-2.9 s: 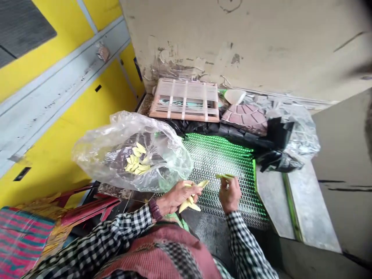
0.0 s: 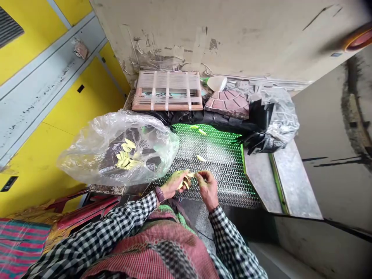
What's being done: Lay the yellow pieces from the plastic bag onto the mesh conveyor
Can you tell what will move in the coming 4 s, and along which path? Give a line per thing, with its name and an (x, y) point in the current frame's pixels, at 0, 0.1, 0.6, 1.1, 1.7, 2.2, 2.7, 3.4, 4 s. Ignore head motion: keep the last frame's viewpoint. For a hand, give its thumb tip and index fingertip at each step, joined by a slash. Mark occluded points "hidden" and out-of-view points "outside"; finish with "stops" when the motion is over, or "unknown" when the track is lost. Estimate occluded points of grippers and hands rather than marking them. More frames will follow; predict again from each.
handful of yellow pieces: (185, 182) (181, 182) (184, 186) (183, 181) (179, 181) (178, 174) (173, 175) (181, 180) (180, 176)
yellow piece: (191, 175) (198, 172) (197, 163) (197, 163) (197, 163) hidden hidden hidden hidden
yellow piece: hidden hidden (187, 181) (198, 169) (195, 155) (195, 155) (195, 155) hidden hidden
yellow piece: hidden hidden hidden hidden (186, 170) (180, 145) (180, 145) hidden hidden
yellow piece: hidden hidden hidden hidden hidden hidden (178, 168) (198, 158) (198, 158)
yellow piece: hidden hidden hidden hidden hidden hidden hidden (187, 176) (199, 158)
left hand: (191, 169)/(190, 178) (187, 168)/(188, 177) (190, 170)/(193, 179) (181, 167)/(187, 173) (185, 172)/(187, 173) (183, 172)/(181, 175) (180, 167)/(178, 171) (182, 165)/(189, 170) (179, 165)/(187, 169)
right hand: (197, 174)/(196, 175) (202, 174)/(200, 175) (188, 179)/(187, 181) (197, 172)/(196, 174) (191, 176)/(191, 177) (190, 161)/(188, 161) (182, 168)/(182, 170) (186, 180)/(184, 177) (189, 178)/(186, 175)

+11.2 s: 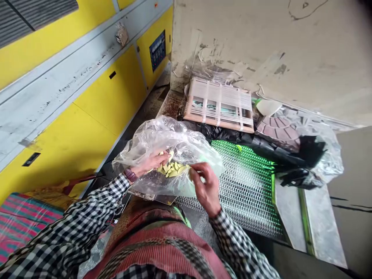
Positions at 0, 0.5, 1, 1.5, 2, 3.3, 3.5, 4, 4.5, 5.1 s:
handful of yellow pieces: (166, 157) (192, 182) (209, 198) (213, 200) (214, 193) (221, 200) (222, 208) (227, 201) (219, 211) (225, 204)
yellow piece: (187, 167) (233, 195) (246, 180) (246, 180) (246, 180) hidden hidden hidden hidden hidden
yellow piece: hidden hidden hidden hidden (262, 204) (251, 163) (257, 162) (342, 192) (342, 192) hidden
yellow piece: hidden hidden hidden hidden hidden hidden hidden (235, 203) (243, 187) (246, 166)
left hand: (172, 157)/(168, 161) (201, 186)/(194, 189) (223, 204)/(215, 207) (219, 206)/(220, 189) (223, 198)/(218, 200) (227, 203)/(224, 203) (227, 209)/(222, 213) (234, 200)/(229, 203) (227, 200)/(226, 202) (231, 198)/(232, 194)
right hand: (196, 169)/(194, 168) (231, 194)/(229, 192) unknown

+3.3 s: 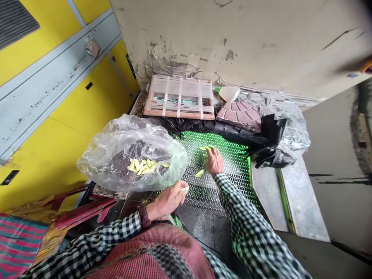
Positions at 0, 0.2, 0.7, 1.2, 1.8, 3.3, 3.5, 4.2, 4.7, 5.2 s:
handful of yellow pieces: (184, 189) (184, 197) (191, 189) (187, 200) (195, 193) hidden hidden hidden hidden hidden
handful of yellow pieces: hidden hidden hidden hidden hidden hidden (133, 165) (156, 165) (156, 159) hidden
yellow piece: (205, 148) (212, 146) (236, 154) (236, 154) hidden hidden hidden hidden hidden hidden
yellow piece: hidden hidden (197, 190) (212, 174) (213, 153) hidden hidden hidden hidden hidden
yellow piece: hidden hidden hidden hidden (201, 187) (213, 146) (213, 146) hidden hidden hidden
yellow piece: hidden hidden hidden hidden hidden hidden (162, 164) (183, 172) (193, 172) (197, 157)
left hand: (187, 190)/(189, 191) (188, 196)/(185, 202) (197, 187)/(194, 191) (195, 188)/(195, 191) (200, 187)/(202, 183) unknown
right hand: (207, 156)/(204, 151) (208, 147)/(207, 148) (202, 182)/(200, 184) (213, 180)/(211, 182) (203, 194)/(199, 191) (157, 174)/(153, 171) (160, 166)/(161, 166) (179, 173)/(182, 172) (184, 177)/(182, 172) (151, 168)/(150, 165)

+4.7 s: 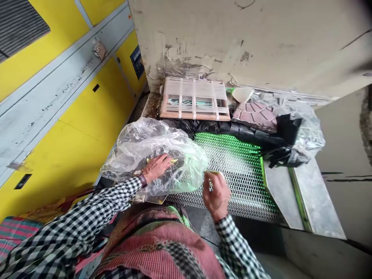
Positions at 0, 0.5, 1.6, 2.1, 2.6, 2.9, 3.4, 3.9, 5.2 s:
handful of yellow pieces: (171, 161) hidden (205, 186) (208, 193) (204, 191) (204, 194) (205, 191) (205, 196) (206, 191)
yellow piece: (212, 173) (216, 158) hidden hidden hidden hidden hidden hidden hidden
yellow piece: hidden hidden (232, 192) (233, 156) (233, 156) (233, 156) (233, 156) hidden hidden
yellow piece: hidden hidden hidden hidden (216, 188) (216, 176) (216, 176) (216, 176) hidden
yellow piece: hidden hidden hidden hidden hidden (207, 194) (220, 178) (220, 178) hidden
yellow piece: hidden hidden hidden hidden hidden hidden hidden (232, 200) (233, 165)
right hand: (204, 178)/(201, 174) (169, 170)/(167, 167) (220, 187)/(217, 192) (220, 190)/(220, 196) (218, 180)/(217, 183) (210, 191)/(209, 195) (214, 196)/(212, 191) (215, 197)/(211, 194) (212, 191)/(213, 197)

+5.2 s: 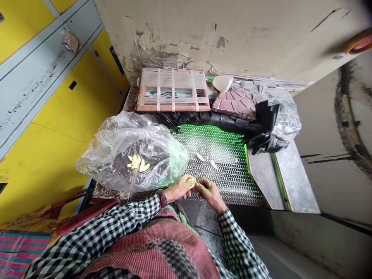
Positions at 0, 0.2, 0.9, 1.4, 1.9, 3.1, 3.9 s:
yellow piece: (192, 183) (193, 184) (200, 171) (202, 153) (202, 153) hidden hidden
yellow piece: hidden hidden hidden (206, 176) (203, 162) hidden hidden
left hand: (197, 180)/(195, 184) (196, 178)/(194, 187) (195, 179)/(191, 183) (192, 177)/(193, 182) (197, 178)/(199, 182) (193, 176)/(197, 180) (139, 169)/(140, 154)
right hand: (195, 182)/(197, 188) (193, 182)/(193, 185) (201, 173)/(200, 175) (208, 176)/(208, 179) (193, 181)/(193, 184) unknown

